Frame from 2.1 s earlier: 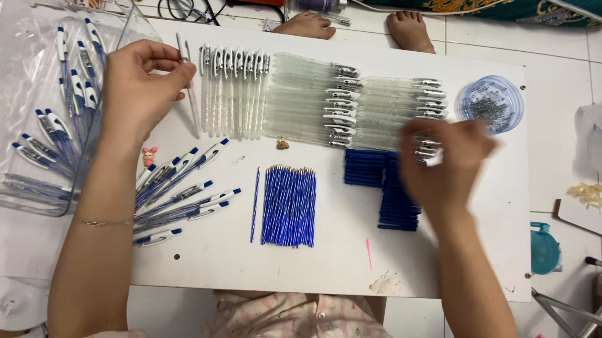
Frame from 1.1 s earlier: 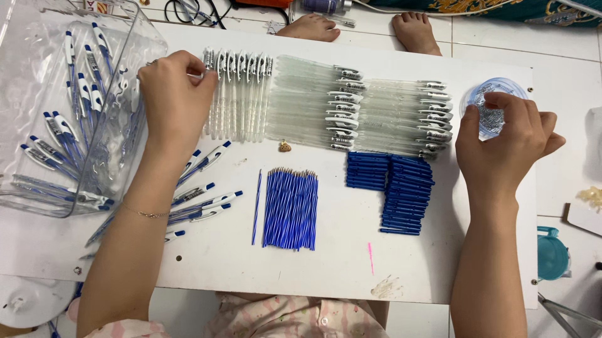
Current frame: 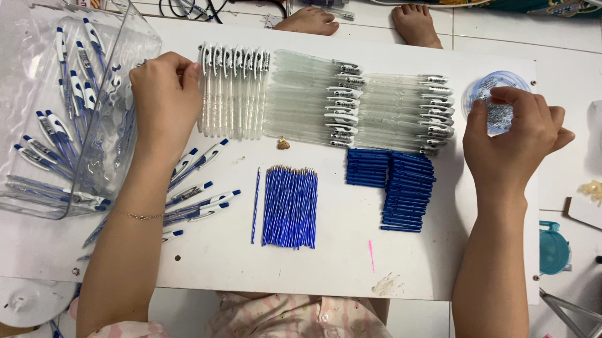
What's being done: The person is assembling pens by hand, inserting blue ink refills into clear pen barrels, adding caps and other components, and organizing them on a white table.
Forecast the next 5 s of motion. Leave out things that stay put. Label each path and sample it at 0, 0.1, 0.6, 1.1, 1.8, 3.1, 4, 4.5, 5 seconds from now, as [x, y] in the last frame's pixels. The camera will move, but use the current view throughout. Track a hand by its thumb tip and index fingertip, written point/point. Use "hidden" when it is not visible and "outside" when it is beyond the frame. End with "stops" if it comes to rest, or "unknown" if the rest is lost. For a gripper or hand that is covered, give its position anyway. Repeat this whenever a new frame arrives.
clear pen with white clip: [187, 171] [187, 171] [187, 171] [209, 173] [205, 156] [284, 159] [283, 155] stops
blue pen plunger: hidden hidden hidden hidden hidden [529, 103] [400, 175] [396, 175] hidden
left hand: [195, 65]/[196, 74] [190, 65]/[192, 74] [210, 182]/[189, 158] [215, 177]/[217, 163] [217, 159]/[221, 140] [276, 152]/[322, 143] [284, 154]/[325, 145] [306, 149]/[331, 154] [326, 162]/[344, 167]
right hand: [485, 106]/[492, 95] [486, 105]/[492, 96] [526, 104]/[535, 88] [512, 103]/[523, 90] [494, 96]/[494, 101] [537, 113]/[540, 112] [384, 168]/[385, 177] [374, 168]/[381, 173] [342, 176]/[344, 178]

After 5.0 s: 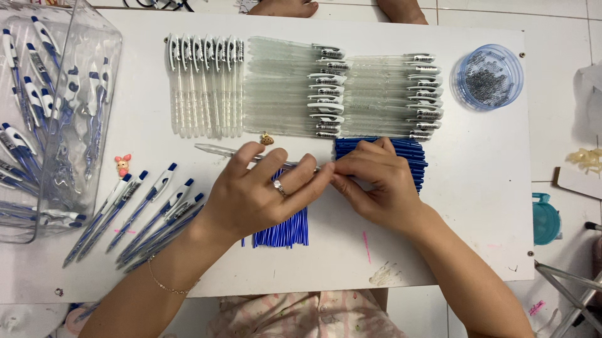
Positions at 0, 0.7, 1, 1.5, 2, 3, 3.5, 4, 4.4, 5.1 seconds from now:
clear pen with white clip: [259, 159] [229, 155] [225, 156] [223, 156] [226, 153] [229, 160] [241, 159] [276, 173] [303, 175] [309, 121]
blue ink refill: hidden [336, 194] [311, 196] [307, 207] [303, 208] [307, 213] stops
left hand: [310, 162]/[329, 165] [278, 135]/[299, 137] [278, 134]/[298, 135] [276, 135]/[297, 135] [282, 136]/[301, 136] [311, 167]/[311, 171] [282, 152]/[317, 169] [314, 170]/[308, 165] [327, 191]/[313, 175] [301, 155]/[299, 131]
right hand: [328, 174]/[331, 176] [355, 233]/[352, 229] [322, 246]/[318, 237] [314, 218]/[309, 213] [310, 216]/[302, 211] [373, 146]/[361, 131] [468, 93]/[465, 82] [446, 104]/[447, 99] [355, 173]/[344, 173] [369, 120]/[359, 120]

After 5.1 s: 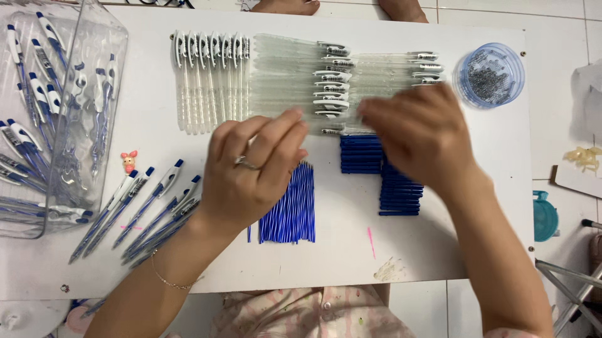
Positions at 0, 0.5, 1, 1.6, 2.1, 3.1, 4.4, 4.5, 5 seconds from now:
clear pen with white clip: [315, 115] [302, 58] stops
clear pen with white clip: hidden hidden hidden hidden [154, 267] [283, 195] [237, 162] stops
blue pen plunger: hidden hidden hidden hidden hidden [354, 171] [396, 149] [397, 149] [383, 150]
left hand: [307, 148]/[304, 125] [287, 140]/[286, 132] [279, 130]/[283, 132] [198, 223]/[192, 212] [179, 264]/[164, 250] [332, 177]/[347, 165] [275, 132]/[295, 145] [276, 131]/[297, 146] [282, 136]/[296, 148]
right hand: [372, 115]/[362, 115] [349, 65]/[345, 61] [345, 71]/[342, 60] [354, 68]/[341, 64] [368, 61]/[344, 59] [359, 179]/[358, 180] [381, 149]/[384, 153] [382, 149]/[383, 152] [366, 150]/[368, 149]

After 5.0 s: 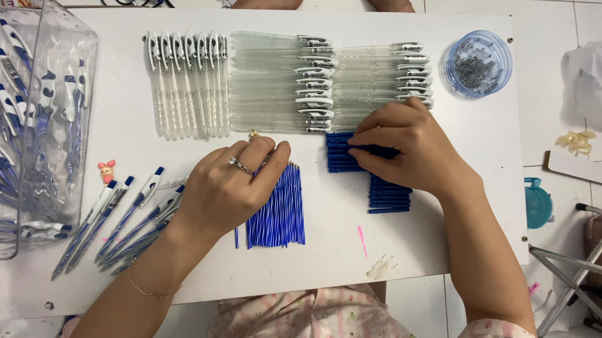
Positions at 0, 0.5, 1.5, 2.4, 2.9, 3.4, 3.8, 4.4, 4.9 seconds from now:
clear pen with white clip: [219, 170] [218, 170] [202, 164] [163, 166] [173, 174] [210, 170] [230, 170] [213, 151] [249, 151]
blue ink refill: hidden hidden [441, 121] [286, 209] [283, 210] hidden hidden hidden hidden
blue ink refill: [236, 238] [236, 238] [236, 238] [236, 238] [235, 215] stops
left hand: [263, 139]/[278, 151] [263, 140]/[280, 152] [262, 139]/[275, 150] [236, 161]/[227, 169] [222, 187]/[234, 173] [268, 175]/[282, 167] [297, 197]/[297, 192] [244, 133]/[246, 153] [250, 146]/[262, 139]
right hand: [352, 149]/[354, 147] [357, 144]/[356, 148] [482, 129]/[491, 131] [291, 246]/[281, 245] [291, 245]/[275, 247] [310, 195]/[293, 165] [313, 184]/[290, 182] [475, 56]/[473, 62] [425, 80]/[424, 71]

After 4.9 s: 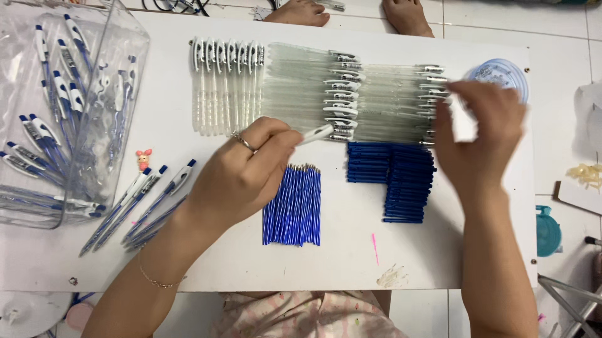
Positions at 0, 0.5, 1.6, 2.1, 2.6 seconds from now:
clear pen with white clip: [282, 147] [325, 165] [182, 85] stops
left hand: [284, 143]/[296, 137] [316, 170]/[318, 167] [176, 95]/[178, 90] stops
right hand: [446, 99]/[446, 90] [379, 153]/[375, 147] [363, 154]/[362, 137] [360, 155]/[356, 138] [356, 156]/[352, 139]

